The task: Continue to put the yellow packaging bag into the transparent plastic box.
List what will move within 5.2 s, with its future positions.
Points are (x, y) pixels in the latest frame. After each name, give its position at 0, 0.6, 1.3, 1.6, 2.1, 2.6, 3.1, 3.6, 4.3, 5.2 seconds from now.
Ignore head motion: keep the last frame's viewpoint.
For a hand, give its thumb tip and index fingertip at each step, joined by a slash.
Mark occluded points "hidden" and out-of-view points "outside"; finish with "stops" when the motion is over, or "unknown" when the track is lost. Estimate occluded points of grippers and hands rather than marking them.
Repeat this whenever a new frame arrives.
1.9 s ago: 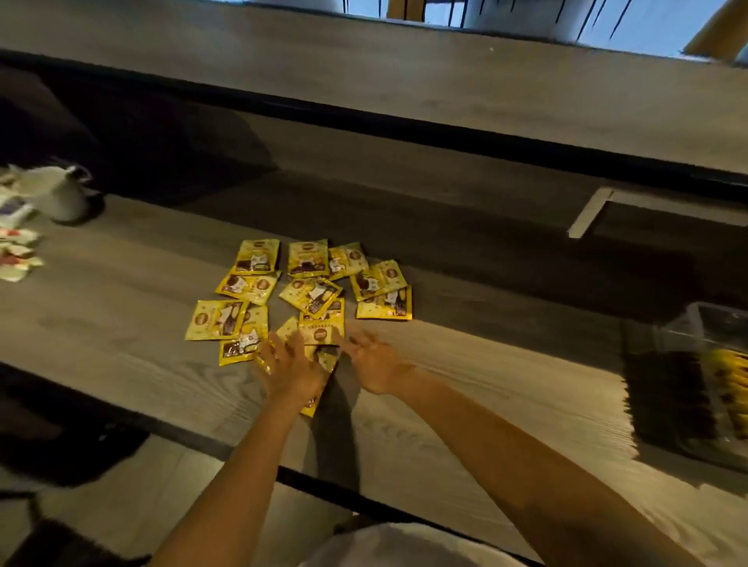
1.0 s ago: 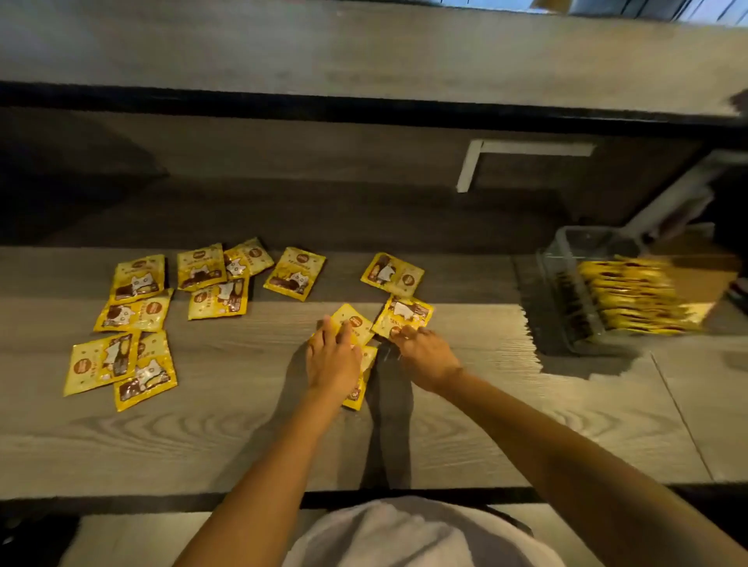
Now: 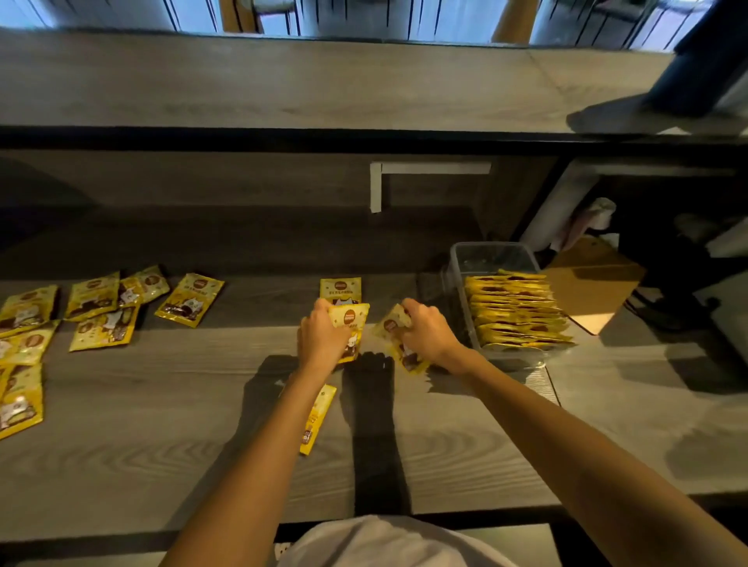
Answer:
yellow packet: (347, 330) (463, 231) (493, 266) (491, 269) (493, 273) hidden hidden hidden hidden hidden
yellow packet: (401, 338) (513, 223) (511, 261) (507, 270) (507, 275) hidden hidden hidden hidden hidden
yellow packet: (317, 419) (317, 419) (317, 419) (317, 419) (317, 419) (317, 419) (297, 393) (308, 379) (341, 365) (527, 239)
yellow packet: (340, 292) (340, 292) (340, 292) (340, 292) (340, 292) (340, 292) (342, 306) (365, 356) (393, 356) (535, 246)
left hand: (342, 327)/(336, 314) (448, 230)/(456, 228) (478, 268)/(483, 265) (476, 268)/(478, 271) (475, 263)/(479, 267) (337, 321)/(338, 313) (296, 387)/(303, 377) (314, 382)/(299, 335) (326, 357)/(330, 340) (489, 242)/(502, 242)
right hand: (396, 330)/(399, 315) (520, 223)/(529, 219) (524, 262)/(511, 258) (533, 272)/(508, 260) (524, 264)/(510, 272) (388, 335)/(379, 299) (339, 361)/(335, 326) (366, 368)/(364, 321) (397, 340)/(394, 321) (555, 251)/(545, 238)

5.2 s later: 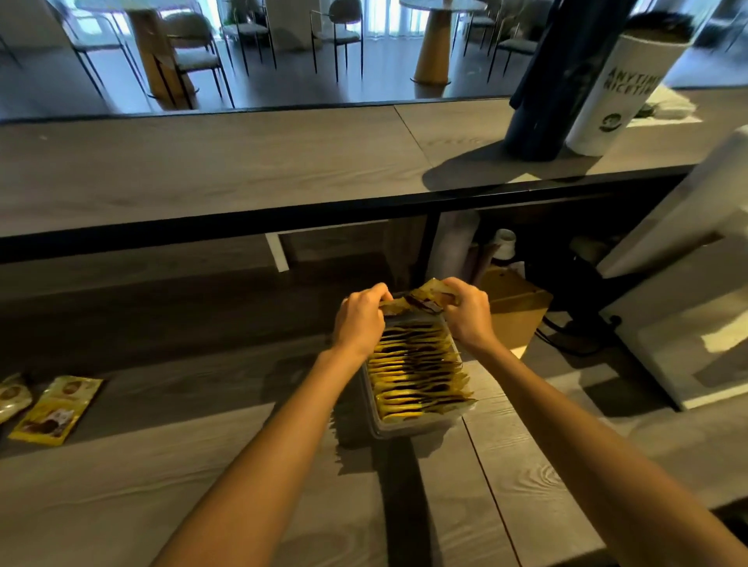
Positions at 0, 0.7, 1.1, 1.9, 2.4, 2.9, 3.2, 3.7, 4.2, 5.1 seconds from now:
yellow packet: (431, 295) (408, 323) hidden hidden hidden hidden hidden hidden hidden hidden
yellow packet: hidden hidden hidden outside outside (69, 490) (72, 497) (181, 386) (365, 311) (386, 320)
yellow packet: (56, 409) (56, 409) (56, 409) (56, 407) (107, 411) (149, 455) (165, 468) (270, 369) (419, 301) (408, 309)
left hand: (373, 305)/(389, 301) (379, 325)/(383, 330) (340, 323)/(356, 314) outside (11, 500)/(20, 462) (62, 498)/(46, 438) (52, 495)/(46, 461) (150, 386)/(156, 375) (334, 311)/(355, 297) (367, 324)/(378, 317)
right hand: (443, 302)/(435, 289) (418, 316)/(423, 340) (386, 328)/(383, 314) (40, 482)/(29, 436) (82, 471)/(72, 435) (121, 476)/(137, 407) (147, 468)/(165, 427) (260, 373)/(266, 356) (427, 313)/(423, 302) (407, 306)/(401, 309)

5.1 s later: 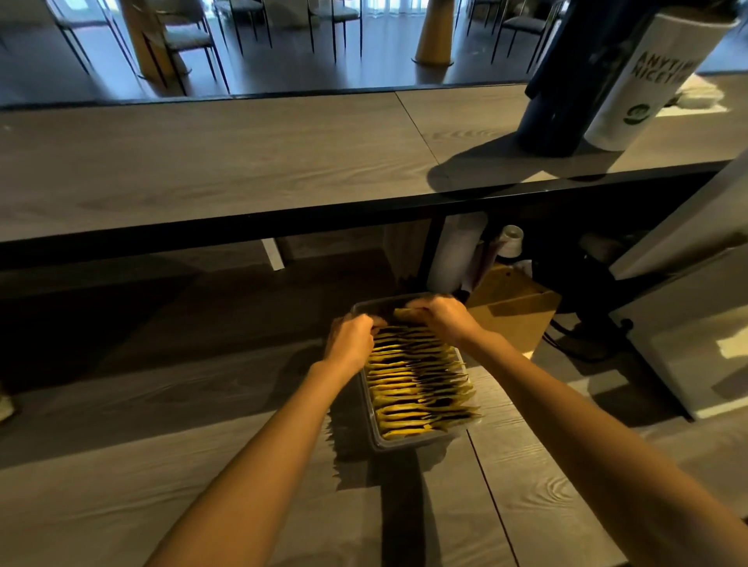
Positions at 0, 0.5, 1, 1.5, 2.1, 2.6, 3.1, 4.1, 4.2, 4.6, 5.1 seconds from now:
yellow packet: outside outside outside outside outside outside outside (269, 361) (303, 337) (382, 299) (389, 320)
yellow packet: outside outside outside outside outside (8, 518) (71, 542) (324, 345) (356, 326) (434, 291) (412, 306)
left hand: (367, 331)/(379, 322) (371, 331)/(376, 326) (181, 377)/(195, 359) outside outside outside outside (239, 361)/(240, 351) (272, 340)/(276, 334) (351, 302)/(359, 303) (365, 322)/(377, 314)
right hand: (409, 312)/(402, 315) (415, 324)/(403, 307) (253, 405)/(246, 369) outside outside (12, 546)/outside outside/(61, 497) (324, 364)/(333, 333) (363, 345)/(372, 320) (452, 296)/(445, 277) (416, 305)/(409, 297)

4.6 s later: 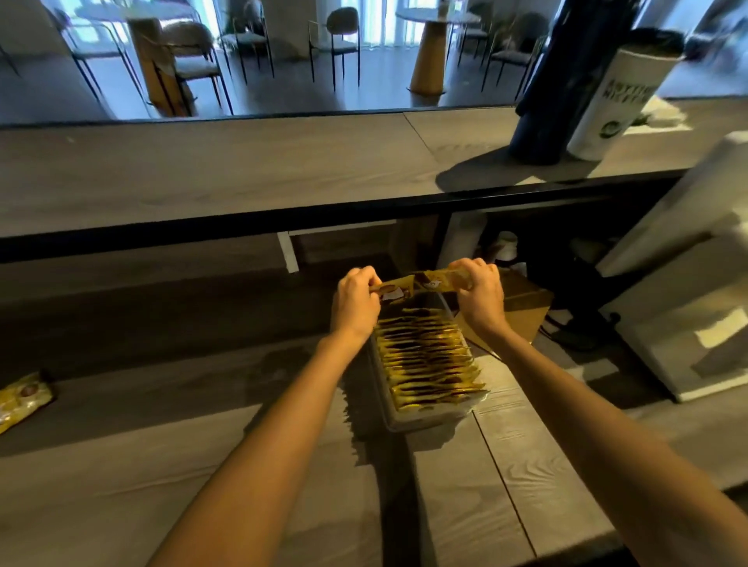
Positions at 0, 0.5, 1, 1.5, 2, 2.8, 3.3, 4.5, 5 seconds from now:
yellow packet: (395, 289) (399, 314) (397, 313) hidden hidden hidden hidden hidden hidden
yellow packet: (442, 281) (421, 299) (414, 306) hidden hidden hidden hidden hidden hidden
yellow packet: outside outside outside outside outside outside (119, 438) (291, 428) (291, 428)
yellow packet: (22, 399) (22, 399) (22, 399) (22, 399) (22, 399) (47, 401) (193, 420) (328, 428) (328, 428)
yellow packet: outside outside outside outside outside outside (45, 496) (216, 477) (216, 477)
yellow packet: outside outside outside outside outside outside (72, 445) (233, 427) (233, 427)
left hand: (369, 289)/(376, 290) (378, 312)/(389, 307) (381, 319)/(389, 305) (266, 337)/(274, 325) outside outside (71, 499)/(77, 453) (383, 371)/(374, 361) (434, 386)/(376, 363)
right hand: (458, 284)/(451, 268) (425, 296)/(418, 290) (418, 304)/(414, 289) (327, 349)/(316, 327) (47, 472)/(47, 453) (21, 456)/outside (154, 486)/(120, 452) (416, 391)/(406, 366) (482, 372)/(477, 356)

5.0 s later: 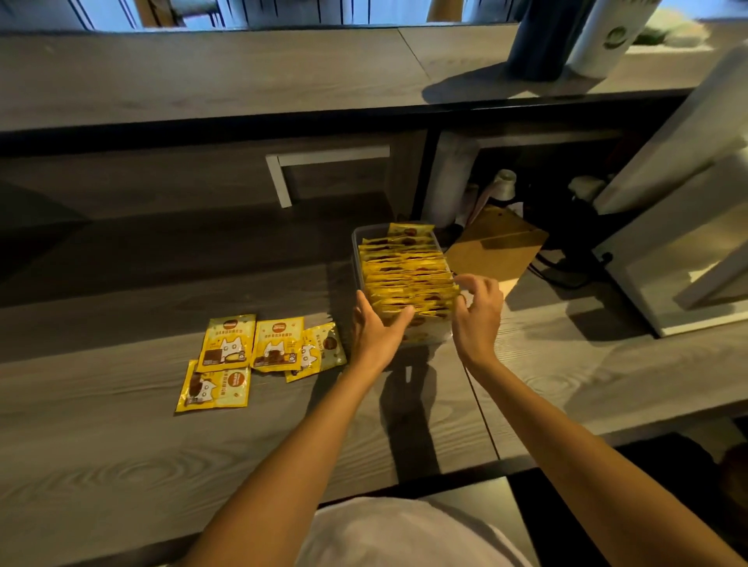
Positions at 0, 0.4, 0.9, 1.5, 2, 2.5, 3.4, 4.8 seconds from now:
yellow packet: (277, 344) (277, 344) (277, 344) (277, 344) (276, 348) (282, 360) (353, 224) (379, 247)
yellow packet: (317, 350) (317, 350) (317, 350) (317, 350) (319, 349) (323, 352) (401, 210) (396, 244)
left hand: (413, 305)/(359, 286) (381, 304)/(363, 293) (370, 310)/(367, 308) (345, 320)/(340, 313) (268, 375)/(274, 350) (285, 375)/(268, 322) (323, 233)/(339, 214) (366, 242)/(366, 245)
right hand: (461, 293)/(458, 279) (443, 295)/(445, 277) (455, 302)/(447, 289) (414, 313)/(430, 281) (319, 364)/(316, 349) (314, 371)/(343, 333) (422, 217)/(420, 203) (405, 240)/(394, 222)

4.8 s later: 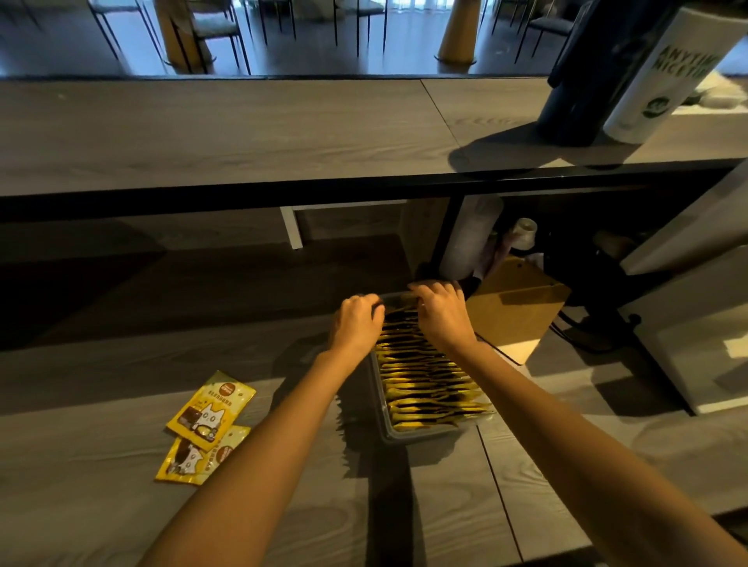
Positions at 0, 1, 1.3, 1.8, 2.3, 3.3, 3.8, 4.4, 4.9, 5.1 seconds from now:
yellow packet: (199, 459) (219, 454) (211, 455) (215, 445) (225, 471) (404, 279) (413, 287) (399, 297) stops
yellow packet: (212, 409) (213, 404) (259, 386) (303, 428) (327, 449) (452, 280) (443, 279) (425, 288) (420, 293) (419, 295)
left hand: (380, 305)/(380, 305) (212, 466)/(197, 422) (204, 462)/(183, 429) (220, 453)/(238, 397) (241, 451)/(219, 426) (381, 270)/(389, 262) (399, 281)/(409, 273) (387, 307)/(392, 301) (390, 298)/(396, 291) (387, 299)/(390, 296)
right hand: (422, 303)/(410, 280) (236, 436)/(225, 403) (247, 437)/(245, 417) (289, 428)/(293, 366) (313, 433)/(327, 396) (468, 283)/(464, 274) (456, 267)/(448, 263) (422, 283)/(413, 279) (426, 287)/(414, 284) (428, 290)/(412, 286)

